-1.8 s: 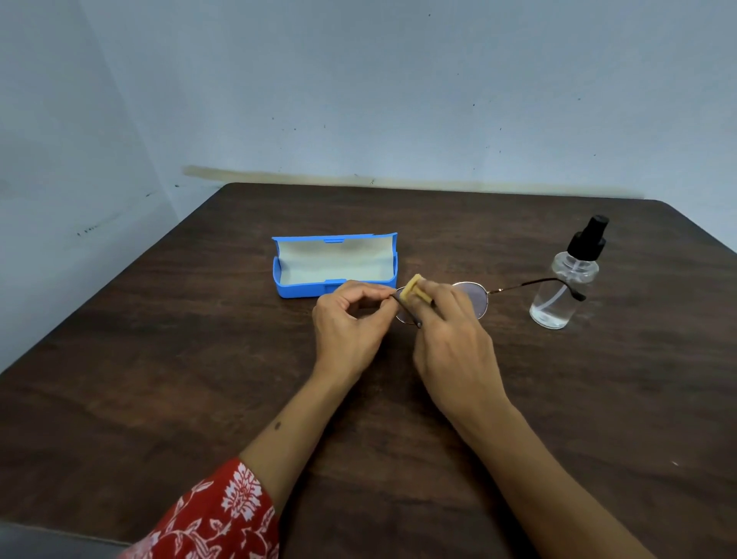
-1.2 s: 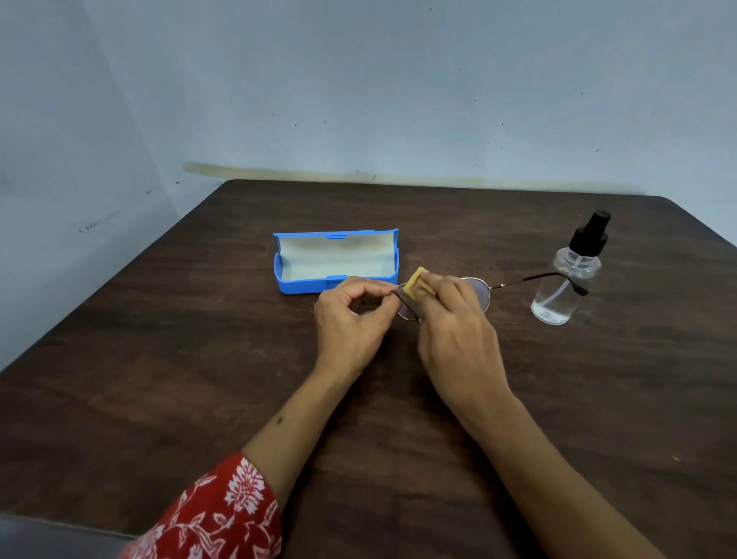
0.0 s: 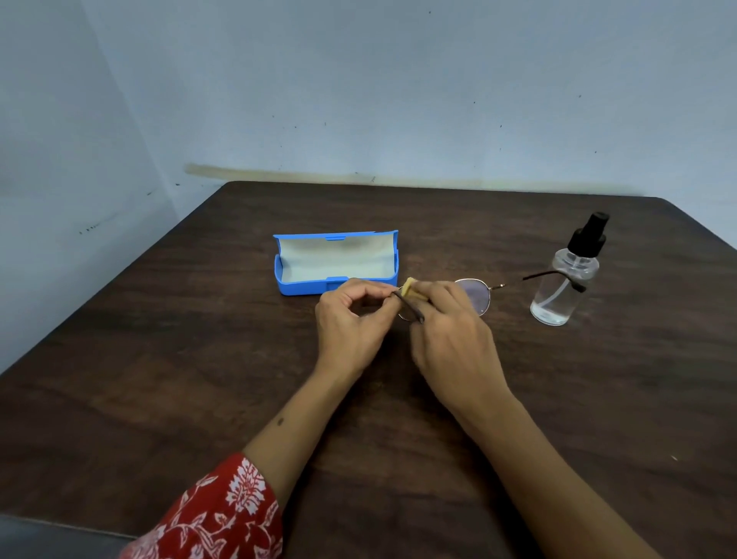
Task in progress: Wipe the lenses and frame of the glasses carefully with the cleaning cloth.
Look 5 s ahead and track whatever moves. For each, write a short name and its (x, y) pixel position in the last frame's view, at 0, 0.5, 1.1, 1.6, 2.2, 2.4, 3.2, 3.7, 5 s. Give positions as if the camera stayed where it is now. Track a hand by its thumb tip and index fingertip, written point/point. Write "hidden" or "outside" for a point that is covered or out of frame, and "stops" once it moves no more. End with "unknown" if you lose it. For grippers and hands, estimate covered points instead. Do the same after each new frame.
thin metal-framed eyeglasses: (473, 294) (473, 296) (432, 292) (433, 285) (438, 288) (432, 285) (418, 277) (462, 279) (461, 292)
small yellow cleaning cloth: (409, 287) (414, 290) (395, 316) (476, 302) (481, 301) (476, 303) (420, 306) (412, 290) (404, 304)
left hand: (396, 298)/(397, 292) (395, 300)/(396, 293) (382, 298)/(384, 295) (383, 293)/(383, 291) (391, 295)/(392, 287) (388, 294)/(384, 286) (377, 289)/(375, 281) (398, 292)/(395, 280) (395, 296)/(391, 285)
right hand: (421, 327)/(412, 306) (426, 334)/(415, 313) (411, 346)/(398, 328) (491, 312)/(477, 300) (496, 315)/(482, 301) (491, 317)/(480, 304) (433, 326)/(424, 310) (429, 328)/(416, 299) (421, 326)/(407, 314)

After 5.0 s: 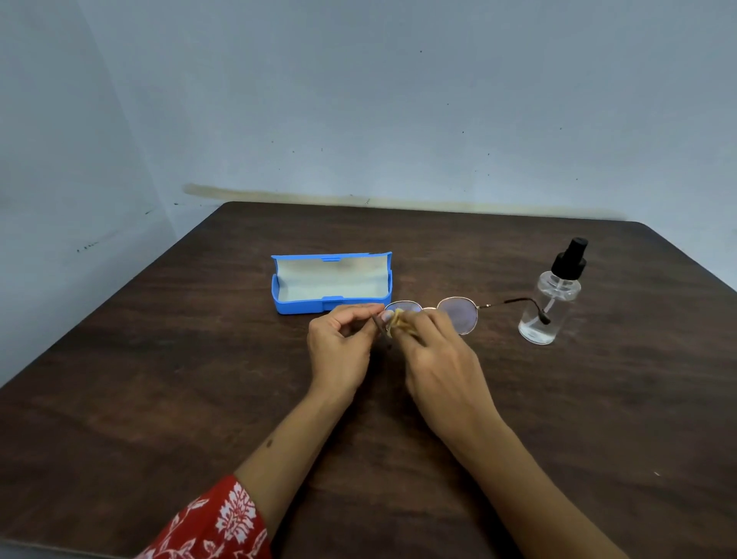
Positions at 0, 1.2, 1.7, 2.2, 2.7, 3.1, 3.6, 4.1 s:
thin metal-framed eyeglasses: (453, 311) (461, 306) (454, 307) (462, 307) (453, 312) (456, 313) (471, 311) (472, 318)
small yellow cleaning cloth: (397, 323) (408, 305) (404, 317) (409, 305) (396, 325) (401, 318) (413, 303) (410, 308)
right hand: (414, 344)/(400, 332) (415, 328)/(405, 319) (420, 338)/(404, 325) (417, 337)/(410, 322) (417, 346)/(399, 331) (413, 339)/(400, 329) (419, 341)/(412, 316) (421, 344)/(408, 325)

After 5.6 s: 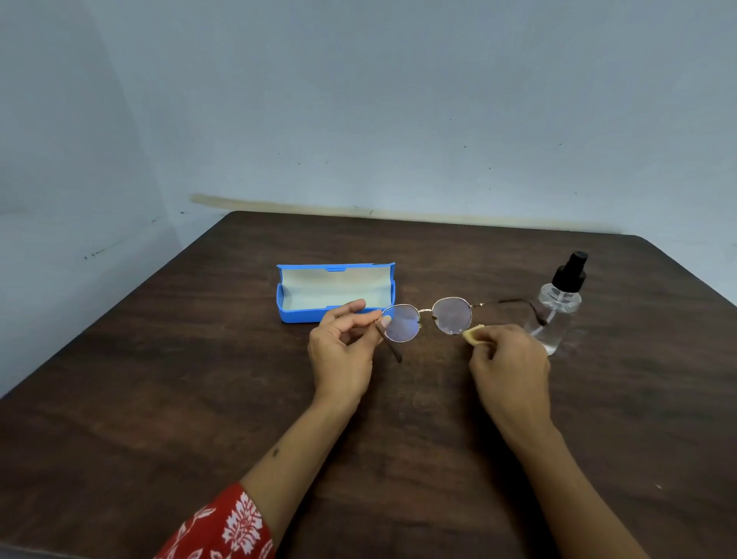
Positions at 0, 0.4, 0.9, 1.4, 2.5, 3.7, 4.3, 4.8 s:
thin metal-framed eyeglasses: (426, 312) (432, 318) (430, 313) (418, 303) (469, 317) (411, 308) (432, 316) (420, 316)
small yellow cleaning cloth: (473, 334) (472, 330) (470, 329) (418, 322) (415, 311) (415, 341) (470, 327) (471, 329)
left hand: (385, 320)/(383, 309) (393, 327)/(392, 317) (390, 323)/(386, 313) (378, 320)/(376, 304) (394, 326)/(392, 307) (368, 319)/(365, 305) (388, 319)/(385, 312) (376, 320)/(375, 318)
right hand: (489, 343)/(472, 332) (491, 342)/(472, 328) (489, 341)/(470, 323) (433, 345)/(424, 324) (425, 341)/(416, 320) (428, 364)/(419, 354) (487, 335)/(473, 326) (480, 336)/(462, 318)

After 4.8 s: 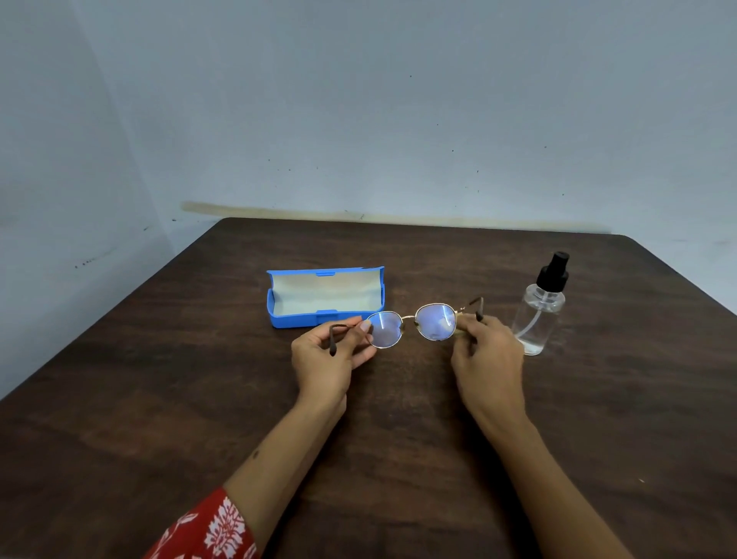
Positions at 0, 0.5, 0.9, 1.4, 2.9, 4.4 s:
thin metal-framed eyeglasses: (409, 318) (396, 309) (398, 304) (398, 305) (401, 311) (412, 314)
small yellow cleaning cloth: (459, 330) (426, 318) (432, 313) (435, 315) (426, 321) (442, 317)
left hand: (365, 322)/(364, 321) (354, 317)/(354, 314) (357, 313)/(354, 309) (358, 314)/(355, 306) (361, 314)/(359, 309) (372, 318)/(371, 311)
right hand: (468, 336)/(451, 319) (437, 341)/(428, 320) (444, 353)/(432, 322) (444, 352)/(435, 320) (433, 340)/(425, 325) (442, 329)/(440, 313)

